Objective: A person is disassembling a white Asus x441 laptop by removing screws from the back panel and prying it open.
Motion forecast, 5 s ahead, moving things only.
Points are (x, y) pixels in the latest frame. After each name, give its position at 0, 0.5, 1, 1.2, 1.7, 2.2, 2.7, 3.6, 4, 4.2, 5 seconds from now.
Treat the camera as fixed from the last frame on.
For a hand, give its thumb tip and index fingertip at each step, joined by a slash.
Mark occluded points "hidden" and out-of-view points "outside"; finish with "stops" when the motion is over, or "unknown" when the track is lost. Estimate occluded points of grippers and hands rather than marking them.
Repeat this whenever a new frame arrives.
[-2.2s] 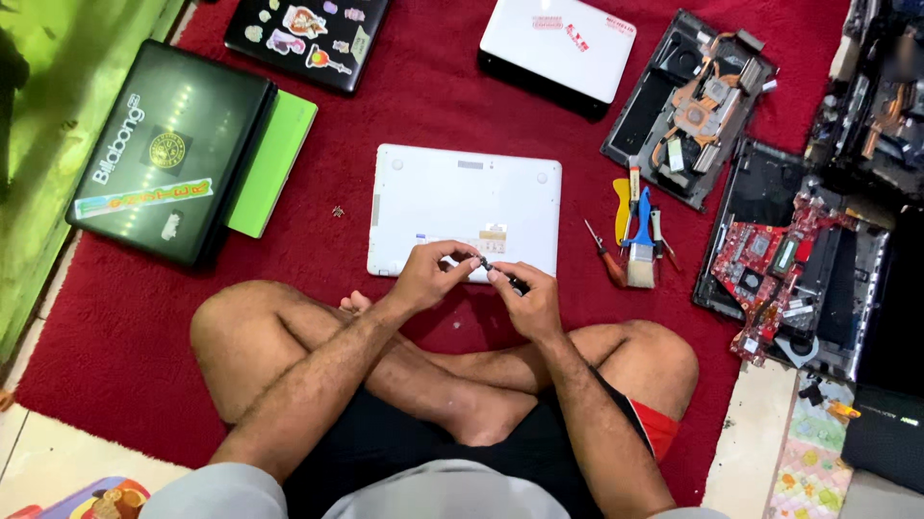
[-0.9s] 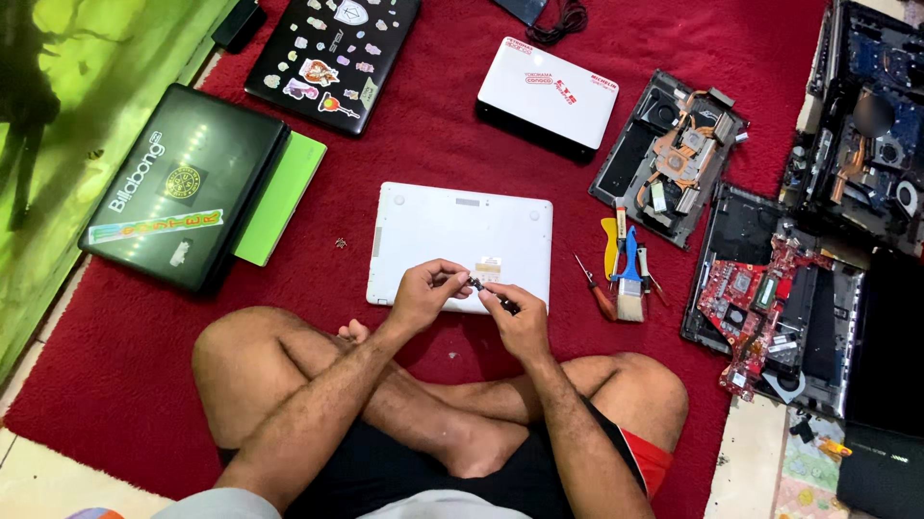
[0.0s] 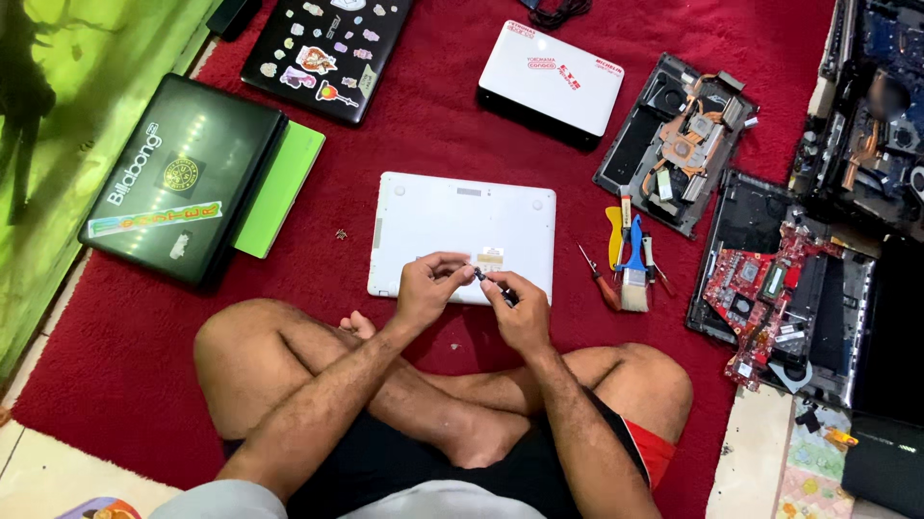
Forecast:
black and silver screwdriver: (497, 285) (494, 282) (495, 281) (495, 280) (496, 286) (497, 285) (499, 281) (497, 281) (497, 286) (496, 277) (485, 308)
left hand: (473, 271)/(470, 260) (469, 264)/(463, 251) (470, 263)/(465, 249) (464, 257)/(465, 254) (471, 264)/(472, 261) (468, 263)/(469, 262) (471, 260)/(470, 259) (472, 262)/(473, 257) (473, 267)/(475, 261) (477, 269)/(477, 252) (439, 229)/(432, 209)
right hand: (484, 281)/(484, 276) (484, 279)/(486, 273) (483, 278)/(486, 272) (483, 278)/(486, 272) (486, 282)/(488, 276) (486, 280)/(488, 274) (485, 276)/(489, 268) (483, 280)/(485, 270) (483, 288)/(491, 278) (484, 279)/(492, 271) (476, 311)/(481, 298)

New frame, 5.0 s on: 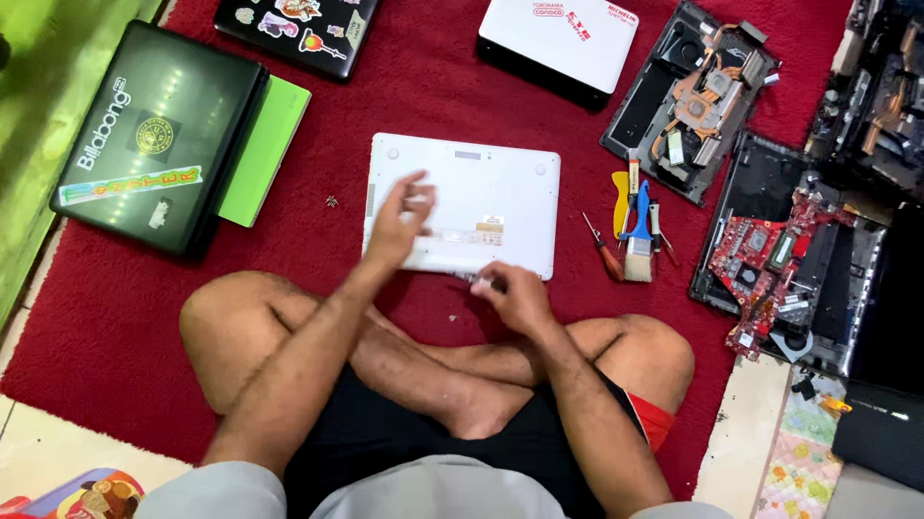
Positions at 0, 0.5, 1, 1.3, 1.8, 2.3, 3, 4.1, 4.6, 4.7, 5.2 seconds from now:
white Asus laptop: (462, 205) (462, 205) (460, 217) (483, 174) (480, 185) (484, 185) (482, 190) (478, 150) stops
black and silver screwdriver: (484, 283) (496, 306) stops
white keyboard top case: hidden hidden hidden hidden hidden (480, 204) (473, 240) (470, 219) stops
left hand: (435, 200)/(427, 177) (384, 187)/(360, 188) (401, 178)/(374, 191) (390, 171)/(351, 128) (406, 176)/(374, 145) (406, 212)/(361, 173) (407, 285)/(376, 215) (408, 218)/(386, 184) (399, 183)/(381, 173) (399, 184)/(383, 175) (393, 197)/(387, 204)
right hand: (474, 285)/(480, 272) (514, 248)/(525, 235) (523, 214)/(555, 215) (592, 197)/(590, 179) (594, 198)/(582, 186) (601, 149)/(594, 155) (581, 169)/(576, 154) (545, 163)/(572, 154) (546, 170)/(567, 164) (544, 171)/(565, 165) (528, 207)/(564, 185)

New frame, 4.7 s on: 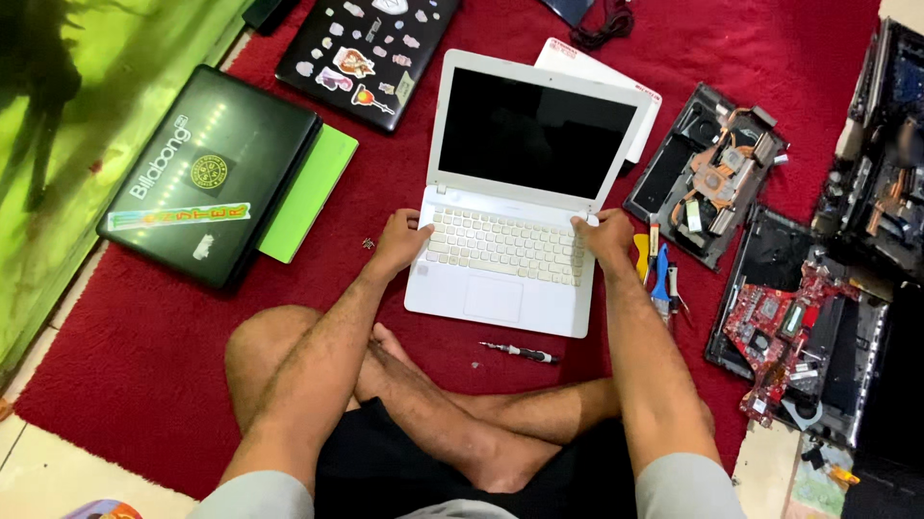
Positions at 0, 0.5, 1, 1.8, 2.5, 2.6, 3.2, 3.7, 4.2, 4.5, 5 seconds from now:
white Asus laptop: (513, 199) (517, 201) (518, 207) (510, 275) (518, 239) (515, 239) (490, 245) (494, 243) (501, 241) stops
yellow plastic pry tool: (642, 257) (642, 257) (642, 257) (642, 257) (671, 241) (686, 243) (487, 225) (421, 241) (413, 255) (441, 244) (449, 246)
white keyboard top case: (501, 261) (505, 261) (507, 267) (511, 319) (526, 264) (527, 265) (495, 270) (524, 272) (530, 271) stops
left hand: (436, 227)/(420, 217) (431, 240)/(422, 245) (435, 275)/(408, 261) (436, 360)/(421, 307) (410, 255)/(425, 233) (407, 253)/(429, 236) (400, 256)/(429, 244) (399, 245)/(417, 223) (401, 240)/(409, 219) (398, 240)/(400, 217) (399, 238)/(395, 212)
right hand: (572, 224)/(592, 220) (559, 259)/(594, 241) (574, 286)/(599, 262) (603, 317)/(596, 310) (660, 257)/(665, 259) (673, 245)/(680, 245) (504, 226)/(509, 215) (431, 236)/(436, 221) (419, 252)/(410, 233) (443, 248)/(445, 238) (448, 245)/(449, 238)

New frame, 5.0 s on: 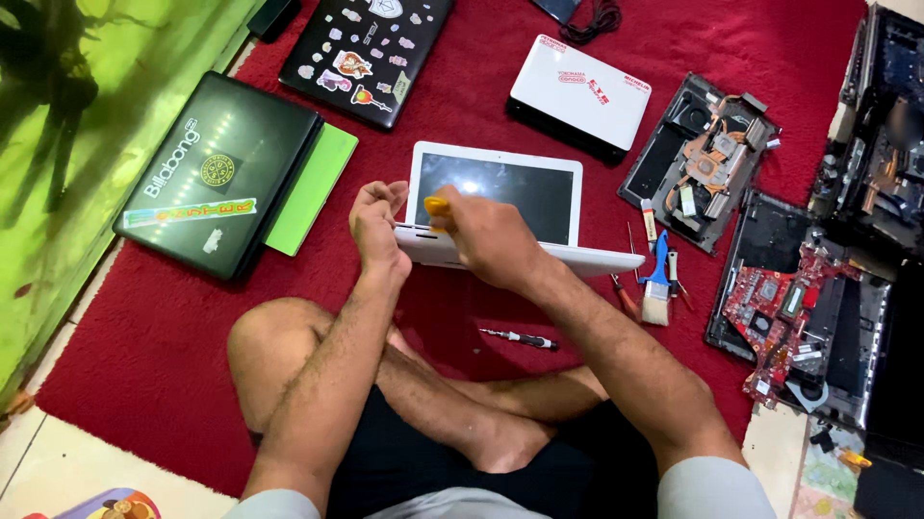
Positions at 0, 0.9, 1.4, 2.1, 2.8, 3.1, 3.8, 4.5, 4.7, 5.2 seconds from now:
white Asus laptop: (498, 216) (516, 215) (537, 218) (513, 238) (510, 253) (528, 188) stops
yellow plastic pry tool: (436, 209) (653, 233) (709, 246) (639, 248) stops
white keyboard top case: (523, 242) (515, 221) (533, 236) (504, 269) (499, 308) (510, 244) (505, 258) (517, 251) (523, 240) (534, 213)
left hand: (395, 220)/(391, 194) (401, 209)/(393, 200) (403, 226)/(428, 229) (406, 274)/(409, 273) (404, 340)/(389, 292) (421, 279)/(407, 222) (418, 290)/(421, 238) (416, 279)/(432, 236) (431, 260)/(436, 222) (445, 213)/(439, 193)
right hand: (438, 217)/(440, 210) (650, 234)/(636, 231) (711, 233)/(700, 233) (597, 252)/(593, 245) (586, 235)/(588, 227) (614, 182)/(617, 174) (602, 173)/(603, 173) (618, 268)/(621, 258) (648, 264)/(623, 258) (555, 281)/(559, 273)

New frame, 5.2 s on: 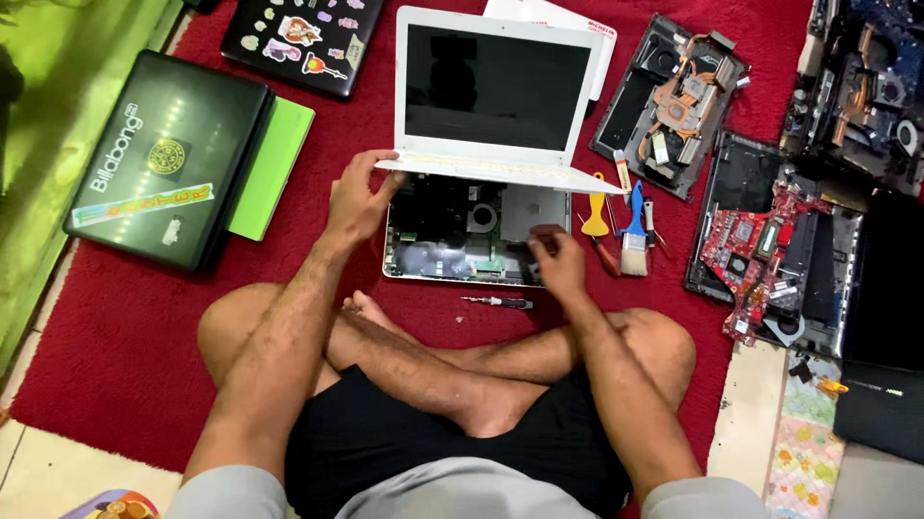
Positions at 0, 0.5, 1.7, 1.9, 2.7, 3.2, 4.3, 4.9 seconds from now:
black and silver screwdriver: (498, 301) (498, 301) (498, 301) (498, 301) (498, 301) (494, 299) (472, 253) (495, 224)
white keyboard top case: (498, 172) (496, 164) (470, 180) (437, 150) (189, 135) stops
black insulating sheet: (427, 231) (427, 231) (427, 231) (427, 231) (427, 231) (427, 231) (431, 215) (437, 193)
left hand: (406, 179)/(399, 160) (406, 159)/(409, 156) (360, 161)/(368, 169) (318, 151)/(325, 144) (98, 208)/(120, 205) (116, 198)/(123, 194) (415, 212)/(412, 181) (410, 178)/(401, 179)
right hand: (529, 242)/(532, 233) (507, 254)/(507, 245) (547, 209)/(554, 206) (541, 212)/(544, 201) (505, 266)/(507, 259) (493, 301)/(496, 293) (460, 262)/(469, 255) (458, 230)/(470, 229)

